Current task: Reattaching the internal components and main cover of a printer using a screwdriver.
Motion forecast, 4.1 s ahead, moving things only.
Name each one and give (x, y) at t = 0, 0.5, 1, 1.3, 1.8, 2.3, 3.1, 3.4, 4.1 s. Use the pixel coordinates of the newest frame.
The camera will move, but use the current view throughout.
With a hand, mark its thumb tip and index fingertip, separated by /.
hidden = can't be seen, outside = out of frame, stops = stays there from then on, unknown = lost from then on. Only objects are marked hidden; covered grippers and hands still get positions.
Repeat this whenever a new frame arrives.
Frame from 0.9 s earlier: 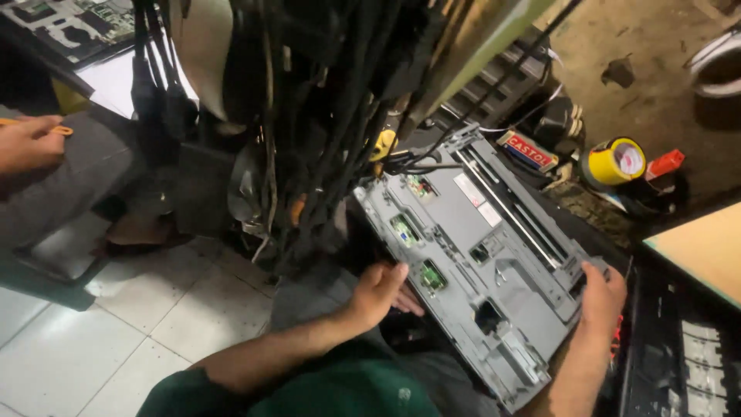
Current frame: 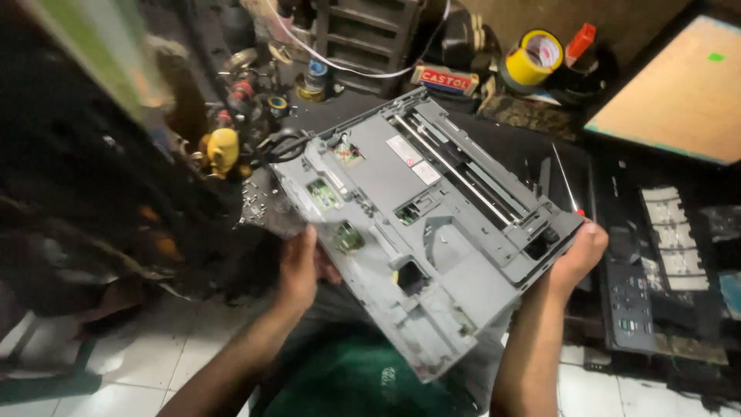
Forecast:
gray printer body: (423, 226) (390, 218) (402, 212) (410, 210) (404, 208) (404, 210) (413, 215) (406, 208) (398, 207)
paintbrush with red-tipped wooden handle: hidden (530, 213) (530, 213) (530, 213) (513, 206) (531, 301) (500, 345) (482, 349) (530, 185)
left hand: (308, 232)/(324, 242) (277, 192)/(276, 197) (274, 207)/(284, 198) (315, 275)/(301, 246) (317, 291)/(311, 264) (316, 296)/(295, 247) (287, 256)/(295, 216) (270, 225)/(274, 196) (358, 311)/(362, 318)
right hand: (588, 229)/(577, 225) (520, 283)/(538, 282) (546, 307)/(520, 284) (540, 318)/(518, 287) (513, 205)/(510, 200) (525, 278)/(512, 263) (510, 308)/(493, 311) (483, 309)/(480, 305) (519, 160)/(520, 175)

